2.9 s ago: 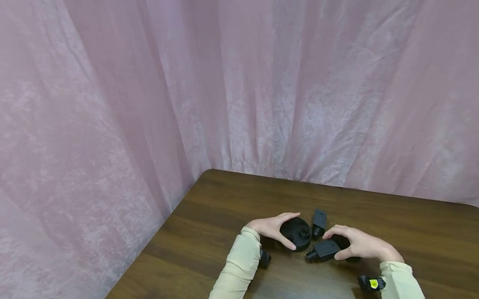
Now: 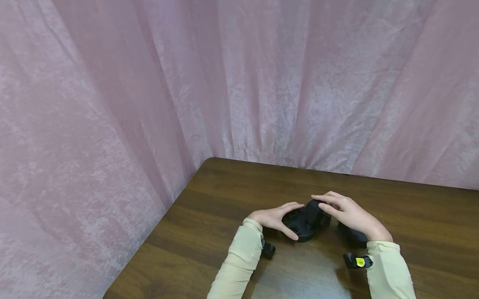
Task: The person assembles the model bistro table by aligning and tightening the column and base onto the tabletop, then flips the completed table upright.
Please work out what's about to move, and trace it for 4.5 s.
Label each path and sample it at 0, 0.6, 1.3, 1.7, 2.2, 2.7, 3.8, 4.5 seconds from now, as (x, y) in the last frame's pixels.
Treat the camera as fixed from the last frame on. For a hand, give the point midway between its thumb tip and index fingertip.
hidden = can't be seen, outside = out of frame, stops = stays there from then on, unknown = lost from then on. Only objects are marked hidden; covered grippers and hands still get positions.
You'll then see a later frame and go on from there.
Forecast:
right hand: (312, 200) (310, 202) (304, 205) (307, 199) (309, 199) (319, 205) (304, 211) (306, 206)

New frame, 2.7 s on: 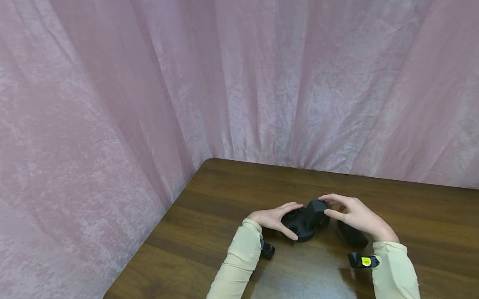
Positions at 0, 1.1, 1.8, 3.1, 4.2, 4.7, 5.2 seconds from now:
right hand: (318, 204) (303, 210) (305, 206) (311, 205) (333, 203) (347, 228) (345, 218)

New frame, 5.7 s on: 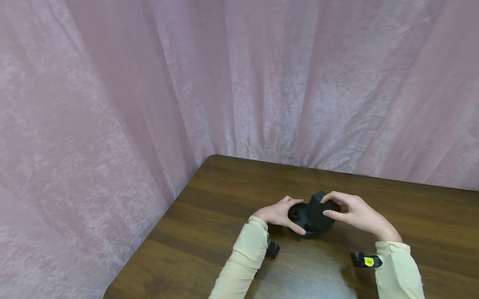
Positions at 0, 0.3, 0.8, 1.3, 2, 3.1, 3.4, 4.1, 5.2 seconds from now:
black square table leg: (324, 215) (320, 216) (312, 219) (314, 218) (312, 222) (311, 218) (312, 219) (317, 222) (313, 224)
right hand: (319, 208) (314, 209) (311, 211) (315, 211) (309, 216) (310, 211) (314, 211) (317, 218) (310, 217)

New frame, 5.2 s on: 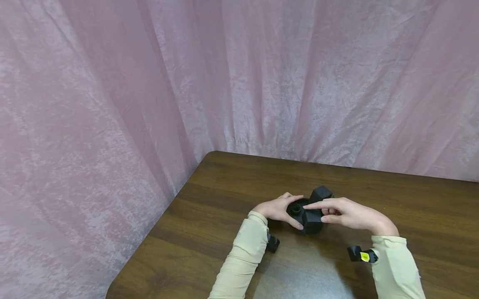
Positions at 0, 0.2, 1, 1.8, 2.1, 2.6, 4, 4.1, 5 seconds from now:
round black tabletop: (304, 216) (305, 216) (308, 225) (309, 225) (312, 224) (313, 222) (322, 219) stops
black square table leg: (320, 196) (320, 197) (316, 204) (316, 204) (314, 202) (311, 200) (311, 194) stops
black square table leg: (312, 219) (312, 219) (322, 228) (323, 227) (326, 225) (331, 218) (337, 206) stops
black square table leg: hidden hidden (331, 207) (344, 216) (353, 223) (359, 225) (322, 211) (324, 211) (319, 212)
left hand: (301, 210) (300, 211) (293, 215) (291, 218) (292, 220) (294, 222) (303, 222) stops
right hand: (309, 212) (309, 213) (331, 201) (341, 216) (344, 223) (357, 225) (320, 203) stops

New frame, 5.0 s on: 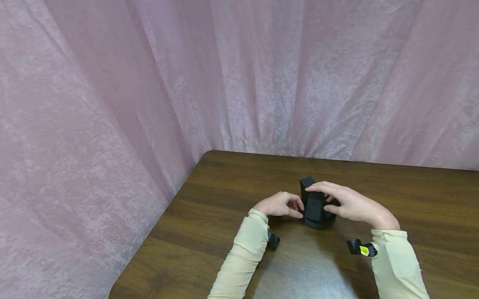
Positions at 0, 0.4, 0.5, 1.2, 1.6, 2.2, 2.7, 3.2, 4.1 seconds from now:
right hand: (313, 198) (315, 198) (315, 199) (316, 206) (306, 206) (304, 200) (310, 197) (312, 198) (321, 210)

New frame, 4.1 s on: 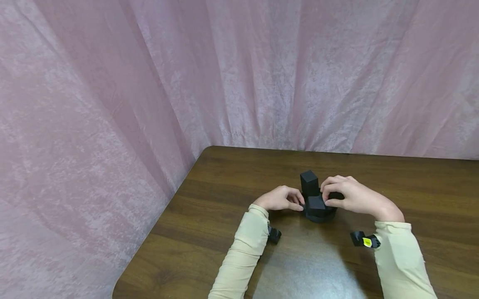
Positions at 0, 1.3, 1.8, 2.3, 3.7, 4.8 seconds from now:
round black tabletop: (320, 208) (319, 207) (319, 205) (317, 206) (313, 188) (314, 193)
black square table leg: (310, 184) (309, 183) (305, 185) (304, 185) (314, 165) hidden
left hand: (300, 207) (300, 207) (299, 208) (300, 209) (301, 175) (303, 181)
right hand: (322, 204) (324, 206) (325, 218) (327, 219) (322, 181) (317, 182)

